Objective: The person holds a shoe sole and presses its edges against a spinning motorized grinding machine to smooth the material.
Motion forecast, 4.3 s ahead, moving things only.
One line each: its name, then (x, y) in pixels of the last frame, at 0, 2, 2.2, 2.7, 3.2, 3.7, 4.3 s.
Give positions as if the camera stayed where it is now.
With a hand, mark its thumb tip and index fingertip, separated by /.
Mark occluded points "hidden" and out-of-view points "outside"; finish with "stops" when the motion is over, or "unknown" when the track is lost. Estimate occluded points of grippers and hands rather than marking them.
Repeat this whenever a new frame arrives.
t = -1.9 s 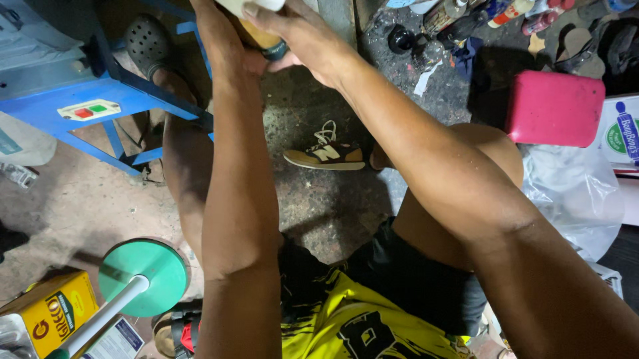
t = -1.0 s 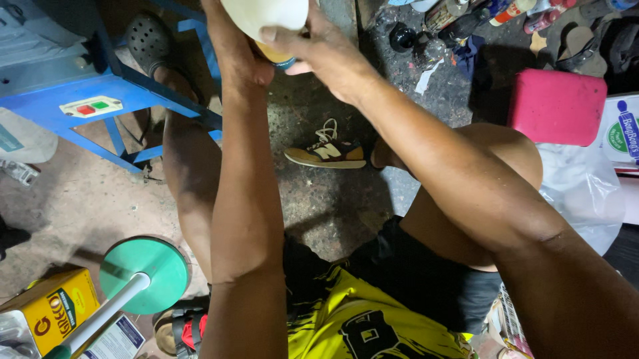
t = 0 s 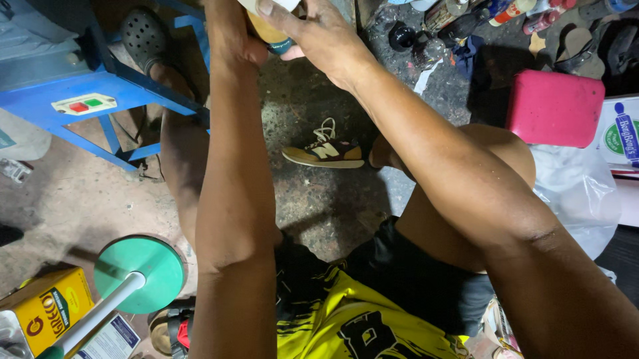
sneaker with white sole and tan-maroon upper: (268, 12) (272, 17) (279, 20) (280, 28) (262, 6) (264, 5) (283, 22)
left hand: outside outside outside (223, 8)/outside outside outside (216, 12)/outside
right hand: (267, 14)/outside (279, 14)/outside (286, 30)/outside (289, 47)/(297, 1) (267, 8)/outside (267, 3)/outside (298, 57)/outside

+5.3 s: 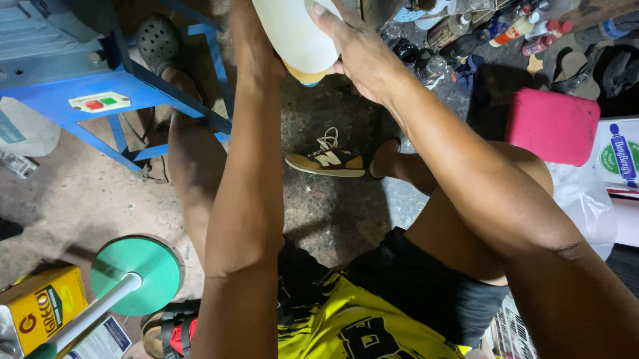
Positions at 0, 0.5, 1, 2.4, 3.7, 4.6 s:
sneaker with white sole and tan-maroon upper: (296, 28) (296, 44) (293, 32) (293, 35) (299, 52) (307, 76)
left hand: outside (239, 19)/outside outside outside (235, 16)/outside (238, 73)/(251, 64)
right hand: (317, 14)/outside (322, 53)/(318, 20) (312, 18)/outside (294, 21)/(293, 4) (287, 19)/(290, 10) (300, 77)/(306, 31)

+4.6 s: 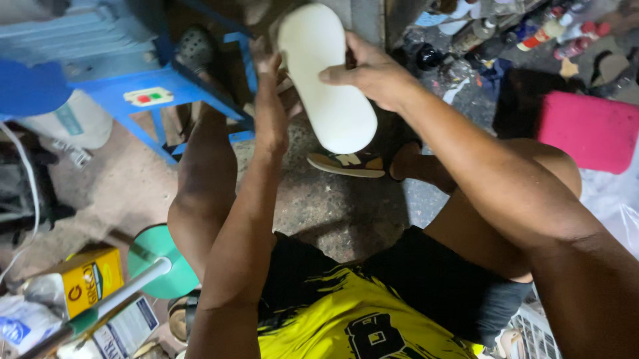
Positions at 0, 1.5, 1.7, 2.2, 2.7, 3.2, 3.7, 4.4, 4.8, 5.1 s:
sneaker with white sole and tan-maroon upper: (326, 80) outside outside (377, 13) (387, 45) (369, 71) (362, 73) (350, 72) (355, 59) (363, 59)
left hand: (261, 76)/(274, 69) (395, 120)/(349, 51) (390, 122)/(363, 58) (370, 102)/(352, 52) (365, 100)/(341, 34) (355, 99)/(335, 30) (351, 92)/(328, 29) (345, 82)/(313, 24) (346, 78)/(327, 23) (355, 84)/(336, 32)
right hand: (318, 80)/(326, 37) outside outside (409, 72)/outside (416, 87)/(418, 24) (405, 114)/(403, 57) (403, 120)/(404, 63) (390, 131)/(385, 86) (396, 111)/(389, 43) (406, 92)/(402, 36)

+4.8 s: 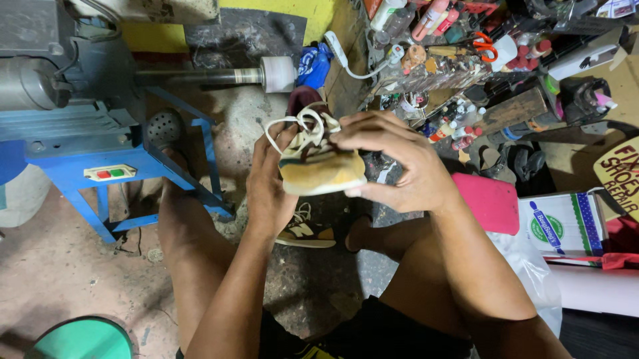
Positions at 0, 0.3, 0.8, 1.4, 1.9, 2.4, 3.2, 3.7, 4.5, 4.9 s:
sneaker with white sole and tan-maroon upper: (316, 155) (321, 155) (338, 155) (341, 168) (331, 171) (326, 149) (418, 108) (425, 111) (399, 118) (402, 119)
left hand: (307, 166)/(293, 128) (314, 170)/(298, 133) (334, 196)/(321, 166) (313, 178)/(316, 185) (301, 171)/(313, 180) (300, 173)/(298, 180) (278, 152)/(274, 144) (273, 91)/(261, 65) (289, 90)/(246, 35) (300, 94)/(246, 37)
right hand: (349, 192)/(342, 148) (355, 179)/(350, 145) (369, 141)/(365, 100) (376, 114)/(371, 94) (354, 140)/(361, 93) (357, 150)/(373, 82) (464, 71)/(453, 45) (466, 83)/(455, 55) (437, 85)/(426, 62) (444, 86)/(433, 60)

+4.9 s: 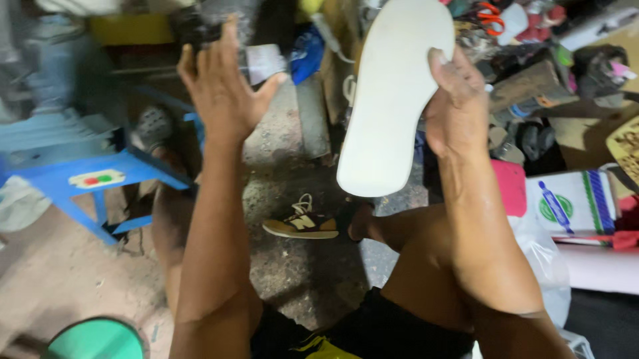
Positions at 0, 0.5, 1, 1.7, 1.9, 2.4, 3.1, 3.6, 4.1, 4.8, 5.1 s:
sneaker with white sole and tan-maroon upper: (394, 98) (409, 84) (396, 82) (387, 102) (395, 116) (408, 90) (406, 94) (403, 96) (403, 91) (365, 93) (347, 121)
left hand: (288, 75)/(225, 14) (267, 83)/(222, 26) (279, 86)/(224, 30) (268, 70)/(216, 21) (271, 68)/(218, 19) (253, 72)/(215, 17) (239, 62)/(208, 18) (263, 73)/(227, 28) (246, 60)/(220, 31) (351, 177)/(330, 126) (339, 174)/(323, 124)
right hand: (439, 58)/(428, 29) (457, 57)/(454, 21) (429, 92)/(435, 38) (426, 75)/(418, 44) (441, 73)/(427, 40) (465, 44)/(443, 17) (459, 48)/(440, 23) (453, 51)/(434, 28) (456, 46)/(439, 26) (417, 76)/(407, 46) (388, 126)/(386, 78)

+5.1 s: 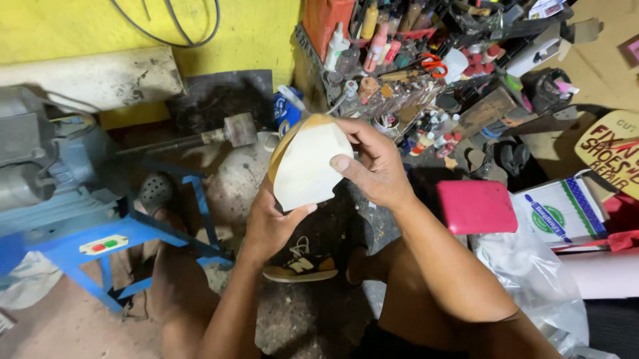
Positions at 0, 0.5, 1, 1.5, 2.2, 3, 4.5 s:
sneaker with white sole and tan-maroon upper: (310, 162) (291, 195) (322, 166) (351, 166) (289, 184) (311, 188) (335, 181)
left hand: (312, 206)/(294, 168) (279, 196)/(258, 153) (324, 222)/(299, 179) (326, 238)/(312, 176) (238, 187)/(262, 175) (290, 211)/(277, 175) (297, 217)/(242, 155)
right hand: (336, 160)/(330, 127) (333, 216)/(319, 185) (344, 149)/(341, 117) (386, 101)/(377, 91) (296, 229)/(305, 146) (302, 228)/(305, 154) (379, 136)/(359, 113)

